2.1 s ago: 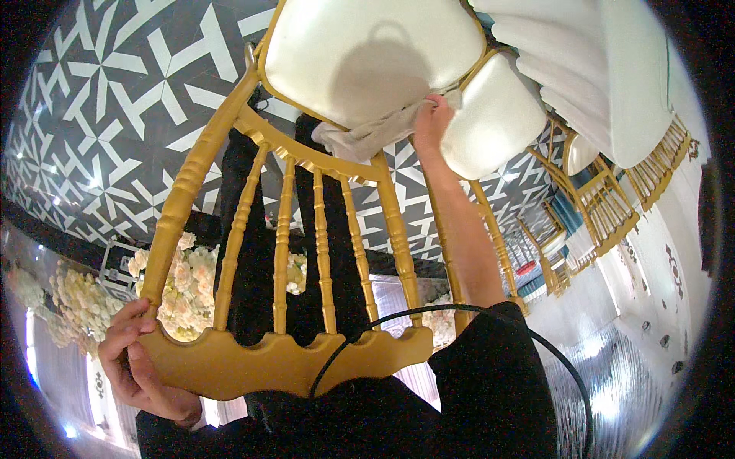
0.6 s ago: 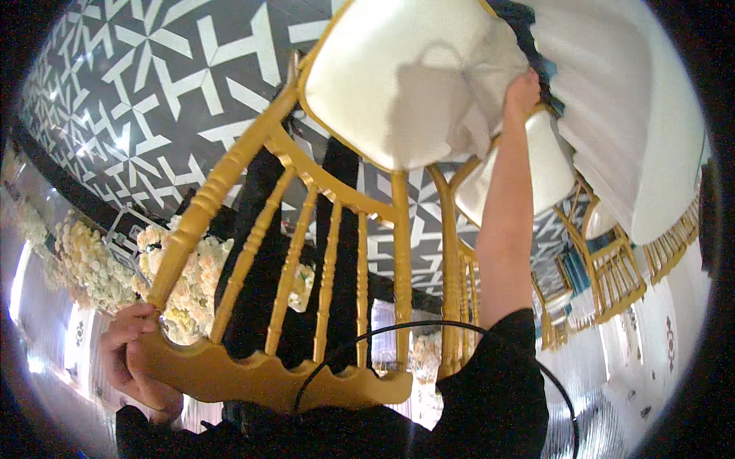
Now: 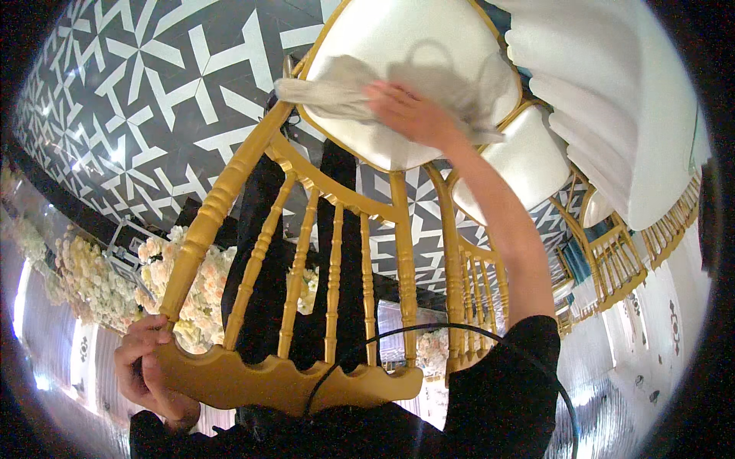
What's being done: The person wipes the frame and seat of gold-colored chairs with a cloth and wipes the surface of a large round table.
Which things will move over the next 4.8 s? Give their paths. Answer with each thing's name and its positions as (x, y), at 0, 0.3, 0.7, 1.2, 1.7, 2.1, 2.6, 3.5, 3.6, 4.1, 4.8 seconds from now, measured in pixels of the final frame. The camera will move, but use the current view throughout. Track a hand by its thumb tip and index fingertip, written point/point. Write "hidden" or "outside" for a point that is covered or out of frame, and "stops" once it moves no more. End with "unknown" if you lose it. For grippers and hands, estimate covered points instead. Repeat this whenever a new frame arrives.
beige cleaning cloth: (373, 96) (486, 72) (415, 112) (414, 78) (500, 225) (437, 366) (433, 385) (461, 393) (469, 375) (504, 353) (482, 326)
left hand: (143, 357)/(148, 341) (140, 357)/(148, 340) (146, 347)/(155, 332) (159, 326)/(166, 314) (201, 243)/(206, 233) unknown
right hand: (393, 112)/(378, 95) (471, 78)/(493, 77) (432, 133)/(427, 116) (372, 92)/(388, 77) (474, 265)/(504, 231) (451, 379)/(478, 363) (444, 393)/(460, 385) (472, 408)/(494, 405) (487, 381)/(509, 376) (514, 352)/(524, 342) (506, 320)/(518, 306)

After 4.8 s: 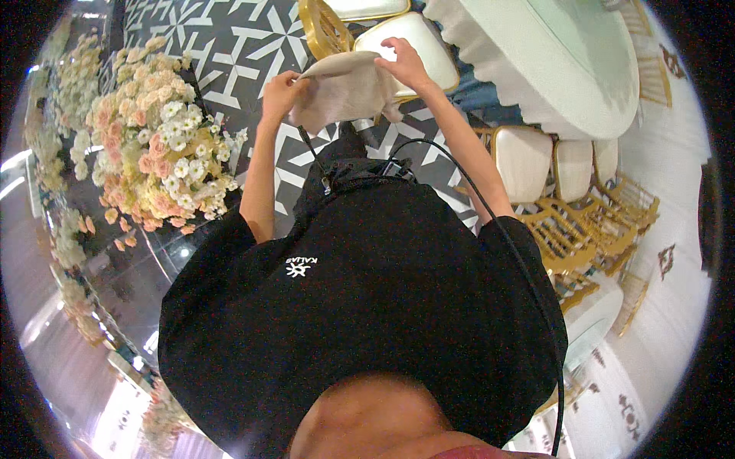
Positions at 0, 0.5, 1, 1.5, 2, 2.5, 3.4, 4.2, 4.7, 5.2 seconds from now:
beige cleaning cloth: (342, 90) (336, 83) (333, 86) (318, 47) (306, 39) (312, 42) (319, 30) (350, 37) (318, 28) (322, 27)
left hand: (304, 82)/(298, 82) (246, 47)/(248, 40) unknown
right hand: (367, 66)/(378, 47) (336, 101)/(345, 70) (339, 58)/(331, 49) (309, 68)/(297, 61) (285, 18)/(286, 10) (295, 33)/(291, 30) outside (332, 25)/(327, 28) (331, 18)/(319, 19) (329, 31)/(325, 28)

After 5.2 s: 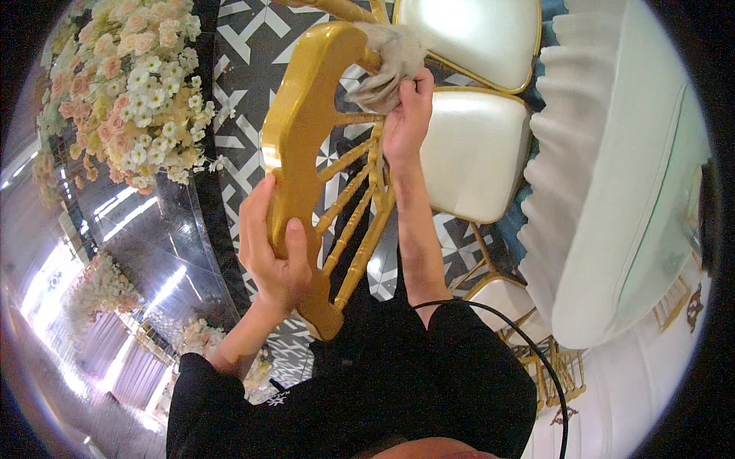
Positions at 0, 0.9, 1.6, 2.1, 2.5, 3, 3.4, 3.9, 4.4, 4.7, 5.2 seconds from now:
beige cleaning cloth: (388, 67) (381, 107) (392, 114) (354, 137) (353, 138) (386, 158) (330, 176) (372, 160) (377, 166) (377, 181) (374, 182)
left hand: (287, 220)/(263, 180) (284, 219)/(259, 180) (284, 215)/(260, 175) (282, 216)/(255, 173) (274, 216)/(240, 173) (273, 215)/(238, 171) (272, 211)/(237, 167) stops
right hand: (392, 84)/(392, 70) (336, 106)/(331, 103) (374, 144)/(372, 140) (323, 161)/(318, 144) (309, 159)/(308, 139) (364, 170)/(367, 150) (298, 203)/(298, 181) (321, 182)/(321, 167) (365, 184)/(371, 164) (357, 212)/(364, 191) (355, 213)/(356, 182)

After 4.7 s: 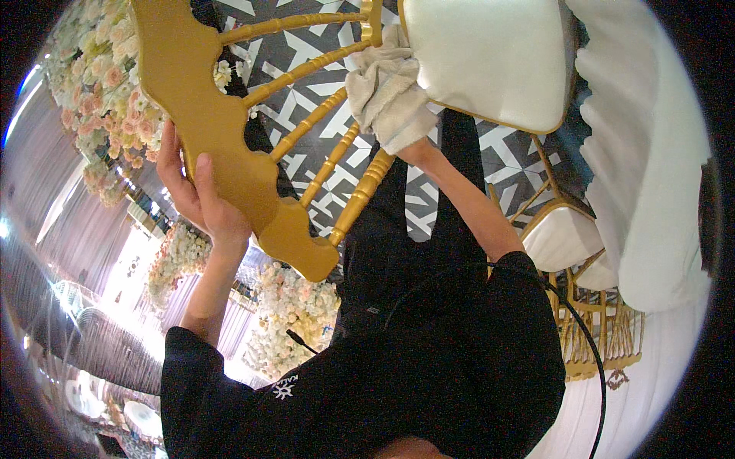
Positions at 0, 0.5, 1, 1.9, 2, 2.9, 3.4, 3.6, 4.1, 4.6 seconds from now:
beige cleaning cloth: (388, 94) (386, 96) (349, 140) (398, 120) (399, 122) (395, 131) (388, 167) (472, 115) (418, 79) (427, 94)
right hand: (374, 133)/(374, 108) (371, 133)/(364, 99) (320, 176)/(299, 128) (401, 151)/(386, 115) (399, 156)/(383, 127) (377, 162)/(366, 146) (382, 219)/(379, 194) (491, 173)/(491, 155) (405, 108)/(405, 111) (417, 109)/(407, 104)

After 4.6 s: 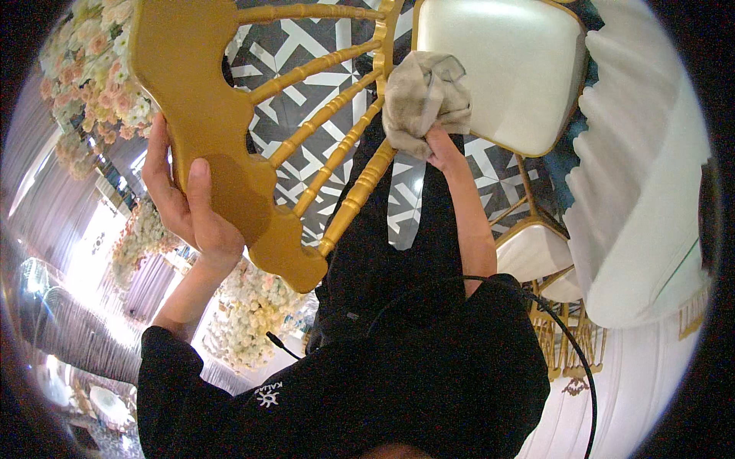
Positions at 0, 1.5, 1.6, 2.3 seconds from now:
beige cleaning cloth: (425, 101) (424, 68) (417, 68) (409, 51)
left hand: (191, 158)/(157, 120) (193, 170)/(157, 131) (197, 165)/(160, 128) (193, 178)/(157, 145)
right hand: (413, 115)/(402, 108) (368, 90)/(374, 71) (374, 86)/(378, 70) (362, 68)/(372, 53)

